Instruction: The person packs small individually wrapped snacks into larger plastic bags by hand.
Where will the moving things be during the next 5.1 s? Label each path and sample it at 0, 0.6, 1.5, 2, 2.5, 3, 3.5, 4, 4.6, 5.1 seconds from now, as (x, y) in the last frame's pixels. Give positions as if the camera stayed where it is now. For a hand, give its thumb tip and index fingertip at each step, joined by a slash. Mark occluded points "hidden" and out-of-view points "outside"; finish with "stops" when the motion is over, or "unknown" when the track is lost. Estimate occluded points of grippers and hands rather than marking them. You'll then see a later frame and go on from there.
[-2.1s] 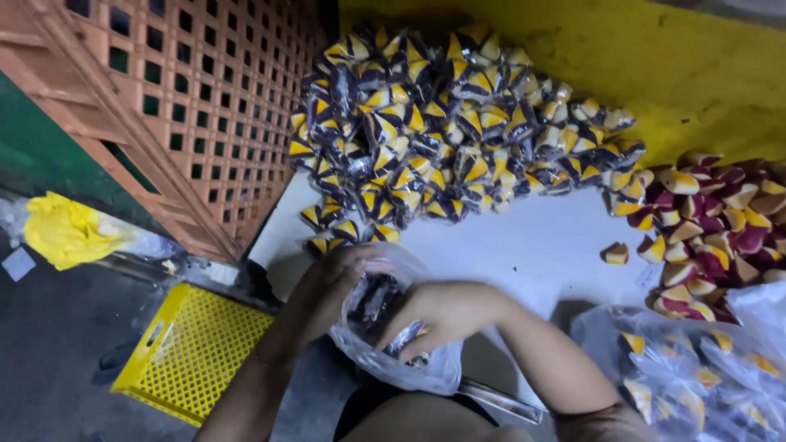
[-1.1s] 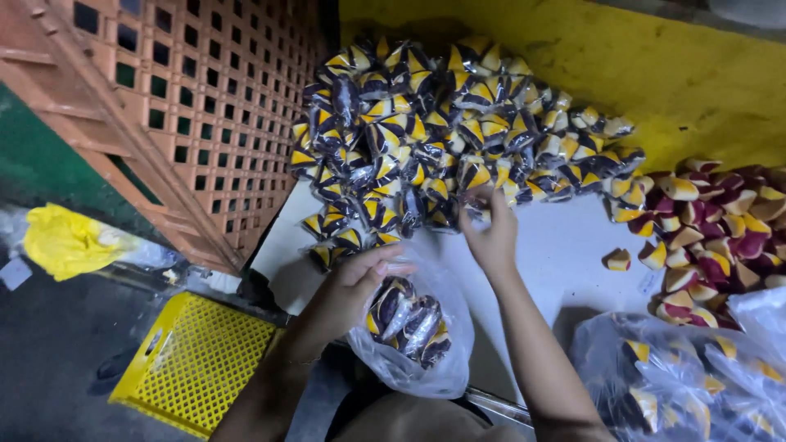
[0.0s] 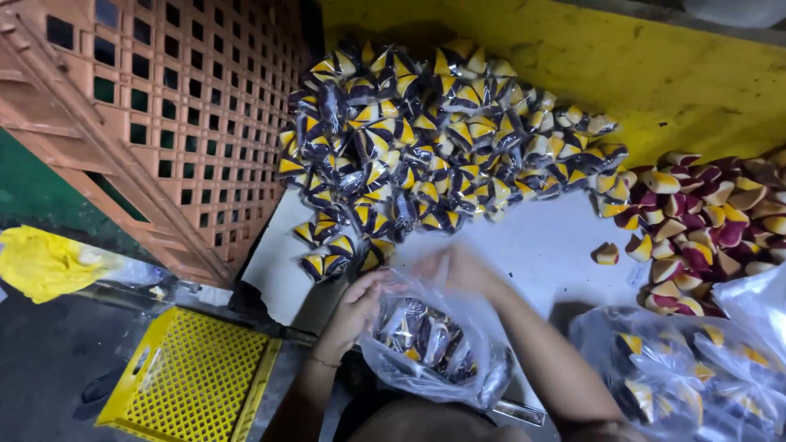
clear plastic bag: (432, 341) (455, 347) (443, 328) (455, 338) (445, 336) (447, 335) (445, 339) (445, 343) (440, 331) (436, 332)
bunch of wrapped purple and yellow snacks: hidden (453, 355) (460, 347) (468, 333) (459, 332) hidden hidden hidden hidden hidden
left hand: (381, 286)/(393, 274) (404, 292)/(433, 265) (416, 301)/(442, 260) (428, 373)/(414, 355) (419, 327)/(417, 325) (457, 339)/(439, 297) (490, 333)/(487, 301) (494, 352)/(475, 349) (449, 305)/(442, 308) (464, 312)/(471, 320)
right hand: (420, 291)/(405, 280) (477, 370)/(464, 349) (470, 344)/(454, 313) (483, 302)/(499, 315) (516, 317)/(495, 296) (512, 301)/(505, 316) (472, 343)/(465, 296) (472, 311)/(480, 330) (499, 356)/(484, 373) (469, 345)/(461, 342)

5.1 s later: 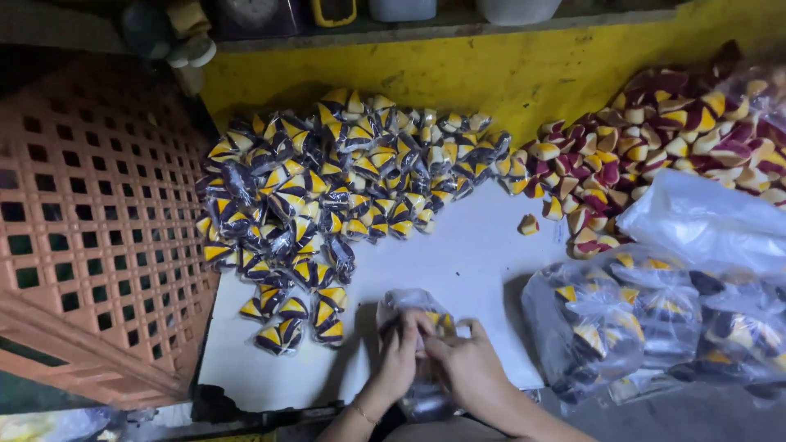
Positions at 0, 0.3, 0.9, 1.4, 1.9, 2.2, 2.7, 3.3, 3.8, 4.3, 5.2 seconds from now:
clear plastic bag: (415, 354) (430, 348) (431, 349) (429, 351) (416, 347) (471, 343) (496, 334) (496, 334) (496, 334) hidden hidden
clear plastic bag: hidden hidden hidden hidden hidden hidden (729, 219) (729, 181) (566, 308) (467, 320) (466, 395)
left hand: (416, 325)/(427, 329) (449, 335)/(446, 342) (449, 348)/(451, 340) (427, 346)/(421, 352) (413, 350)/(406, 328) (456, 336)/(448, 322) (499, 285)/(488, 266) (627, 262)/(603, 232) (430, 263)/(433, 273) (452, 309)/(447, 286) (449, 386)/(451, 386)
right hand: (431, 353)/(424, 353) (476, 314)/(461, 311) (462, 351)/(470, 353) (449, 335)/(452, 338) (433, 337)/(443, 331) (499, 301)/(509, 315) (676, 227)/(673, 228) (639, 227)/(623, 215) (750, 284)/(757, 275) (467, 279)/(468, 260) (485, 317)/(482, 326)

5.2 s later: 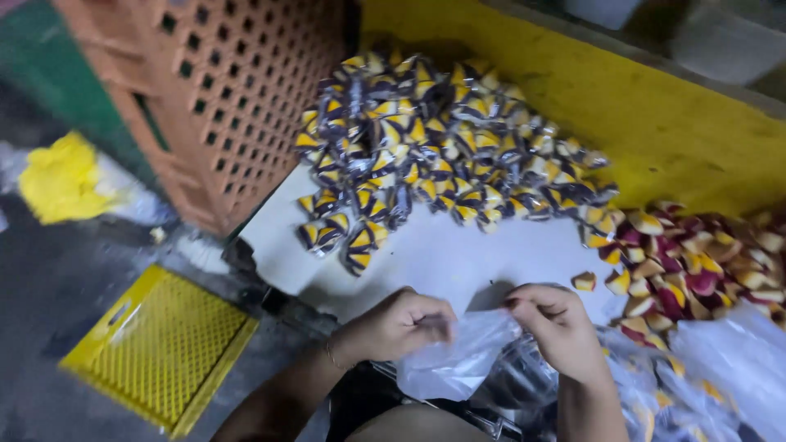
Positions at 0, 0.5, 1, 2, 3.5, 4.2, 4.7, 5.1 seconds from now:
clear plastic bag: (457, 354) (409, 227) (394, 199) (342, 297) (252, 238) (225, 217) (205, 221) (227, 225)
wrapped purple and yellow snack pack: (324, 235) (324, 235) (324, 235) (324, 235) (235, 233) hidden hidden hidden
wrapped purple and yellow snack pack: (362, 247) (362, 247) (362, 247) (362, 247) (362, 247) (362, 247) (356, 235) (298, 260)
left hand: (449, 335)/(448, 339) (360, 238)/(372, 208) (358, 242)/(360, 211) (307, 279)/(307, 275) (241, 207)/(251, 220) (221, 177)/(228, 189) (201, 178)/(219, 191) (214, 176)/(241, 190)
right hand: (514, 301)/(504, 310) (475, 266)/(481, 259) (414, 252)/(420, 238) (375, 296)/(382, 305) (333, 241)/(342, 222) (258, 244)/(256, 232) (329, 228)/(337, 206) (255, 245)/(270, 219)

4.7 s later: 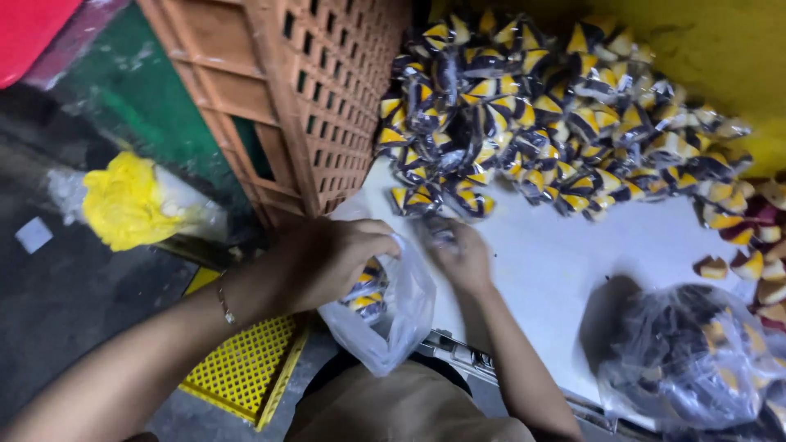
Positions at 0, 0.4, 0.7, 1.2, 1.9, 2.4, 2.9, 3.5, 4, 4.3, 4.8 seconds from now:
clear plastic bag: (383, 301) (404, 301) (398, 291) (405, 279) (426, 299) (445, 309) (476, 308) (467, 304) (479, 299) (475, 309) (458, 279)
wrapped purple and yellow snack pack: (440, 236) (407, 282) hidden hidden hidden hidden hidden hidden hidden hidden hidden
wrapped purple and yellow snack pack: hidden hidden (550, 259) (532, 256) (532, 256) (565, 325) (497, 318) hidden hidden hidden hidden
wrapped purple and yellow snack pack: hidden hidden hidden hidden (516, 214) (516, 214) (516, 214) (506, 249) (584, 304) (464, 324) hidden
left hand: (368, 248)/(388, 259) (379, 241)/(409, 252) (371, 239)/(398, 245) (380, 242)/(411, 246) (397, 259)/(423, 266) (430, 260)/(458, 266) (445, 252)/(486, 256) (447, 239)/(474, 252) (478, 250)/(484, 247) (462, 234)/(478, 230) (447, 206)/(465, 188)
right hand: (443, 248)/(452, 224) (424, 311)/(438, 279) (575, 252)/(586, 222) (470, 208)/(476, 189) (468, 306)/(471, 296) (551, 312)/(556, 288) (510, 310)/(501, 300) (495, 244)/(519, 227) (580, 304)/(577, 269) (467, 350)/(435, 330) (454, 321)/(442, 315)

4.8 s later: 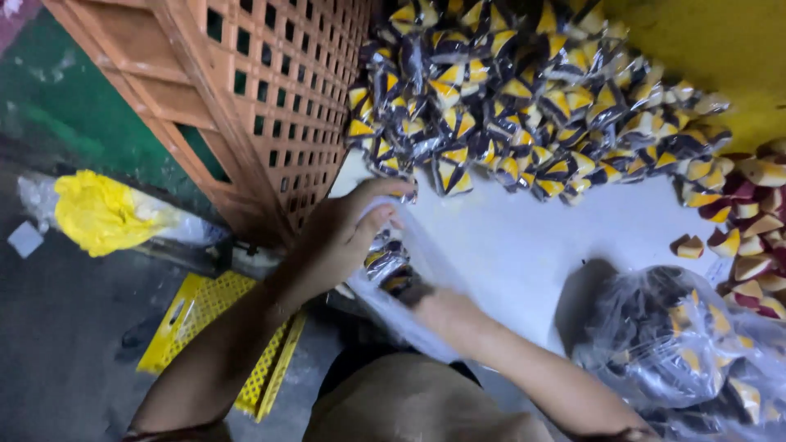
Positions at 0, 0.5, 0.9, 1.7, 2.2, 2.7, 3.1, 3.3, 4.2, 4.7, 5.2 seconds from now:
clear plastic bag: (403, 280) (370, 296) (354, 294) (370, 292) (473, 299) (534, 320) (474, 281) (474, 279) (480, 285) (479, 280) (497, 281)
wrapped purple and yellow snack pack: (452, 172) (438, 170) (495, 295) hidden hidden hidden hidden hidden hidden hidden hidden
wrapped purple and yellow snack pack: (391, 192) (391, 192) (391, 192) (504, 269) (486, 305) hidden hidden hidden hidden hidden hidden
bunch of wrapped purple and yellow snacks: hidden hidden hidden hidden hidden (543, 175) (543, 175) (543, 175) (539, 171) (519, 186) (520, 202)
left hand: (389, 206)/(408, 187) (356, 206)/(382, 189) (355, 201)/(386, 176) (369, 231)/(388, 186) (458, 231)/(468, 184) (578, 282)/(588, 215) (427, 200)/(423, 172) (438, 202)/(439, 171) (433, 226)/(448, 230) (435, 277)/(412, 226) (461, 290)/(457, 232)
right hand: (420, 314)/(406, 309) (429, 177)/(448, 148) (502, 294)/(496, 257) (500, 284)/(478, 240) (494, 168)/(533, 148) (516, 332)/(507, 316) (431, 265)/(428, 264) (440, 265)/(441, 260) (554, 175)/(541, 167) (527, 216)/(501, 163) (527, 208)/(538, 170)

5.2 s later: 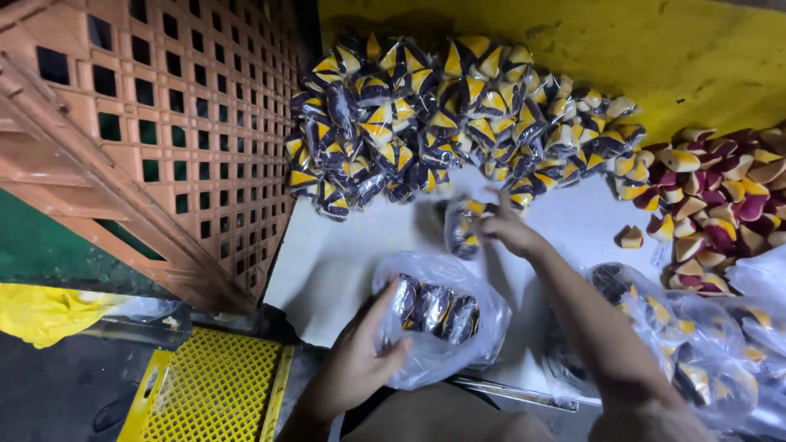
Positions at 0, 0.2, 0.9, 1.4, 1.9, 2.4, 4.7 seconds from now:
clear plastic bag: (440, 319) (441, 323) (443, 337) (449, 331) (458, 332) (448, 312) (453, 281)
bunch of wrapped purple and yellow snacks: (464, 226) (412, 225) (371, 246) (513, 222) (469, 326) (449, 304) hidden
left hand: (408, 333)/(396, 276) (408, 351)/(421, 309) (407, 375)/(407, 332) (426, 353)/(404, 288) (427, 373)/(411, 344) (408, 310)/(403, 290) (423, 311)/(458, 298)
right hand: (472, 230)/(478, 191) (459, 239)/(461, 195) (399, 270)/(371, 250) (523, 231)/(495, 204) (487, 325)/(451, 327) (477, 295)/(474, 303) (459, 275)/(452, 256)

